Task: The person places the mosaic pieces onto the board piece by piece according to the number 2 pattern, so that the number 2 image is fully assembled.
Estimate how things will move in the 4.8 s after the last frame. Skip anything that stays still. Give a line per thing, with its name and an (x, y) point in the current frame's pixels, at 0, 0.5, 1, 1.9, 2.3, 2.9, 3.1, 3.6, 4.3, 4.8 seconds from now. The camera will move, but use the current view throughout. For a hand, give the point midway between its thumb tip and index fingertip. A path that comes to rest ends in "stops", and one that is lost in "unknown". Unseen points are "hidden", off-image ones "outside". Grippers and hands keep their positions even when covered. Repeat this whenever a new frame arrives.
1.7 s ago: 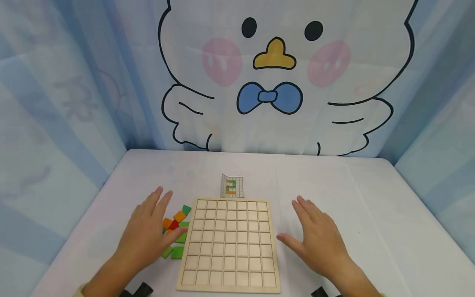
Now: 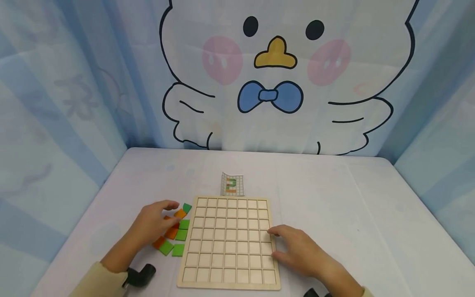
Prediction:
orange square tile: (180, 214) (180, 214) (180, 214) (181, 213) (181, 213) (180, 211) (180, 211) (180, 211) (189, 209) (200, 212)
left hand: (182, 211) (184, 210) (184, 212) (183, 211) (183, 210) (184, 210) (185, 210) (184, 210) (194, 208) (205, 210)

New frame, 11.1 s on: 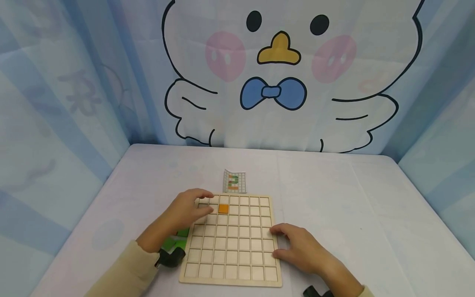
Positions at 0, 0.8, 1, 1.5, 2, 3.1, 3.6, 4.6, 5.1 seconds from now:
light green square tile: hidden (186, 220) (186, 220) (186, 220) (186, 220) (186, 219) (186, 217) (189, 213) (199, 210)
left hand: (215, 201) (192, 205) (188, 207) (187, 213) (190, 215) (190, 218) (190, 217) (192, 212) (201, 209)

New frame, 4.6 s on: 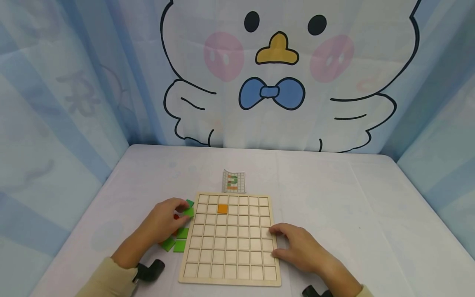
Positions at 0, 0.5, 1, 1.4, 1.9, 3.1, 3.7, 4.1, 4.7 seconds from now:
light green square tile: (189, 213) (198, 210) (203, 209) (208, 207) (215, 204) (228, 205) (230, 206) stops
left hand: (192, 212) (200, 209) (206, 208) (211, 205) (219, 203) (231, 204) (234, 204) stops

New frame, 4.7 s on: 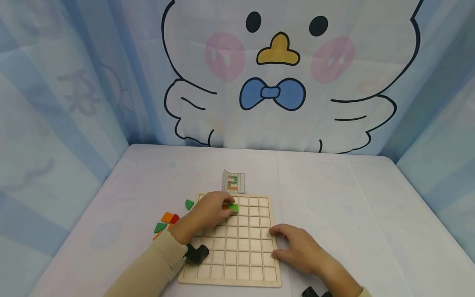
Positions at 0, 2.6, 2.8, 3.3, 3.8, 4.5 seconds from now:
left hand: (237, 207) (236, 207) (234, 207) (223, 209) (214, 209) (199, 209)

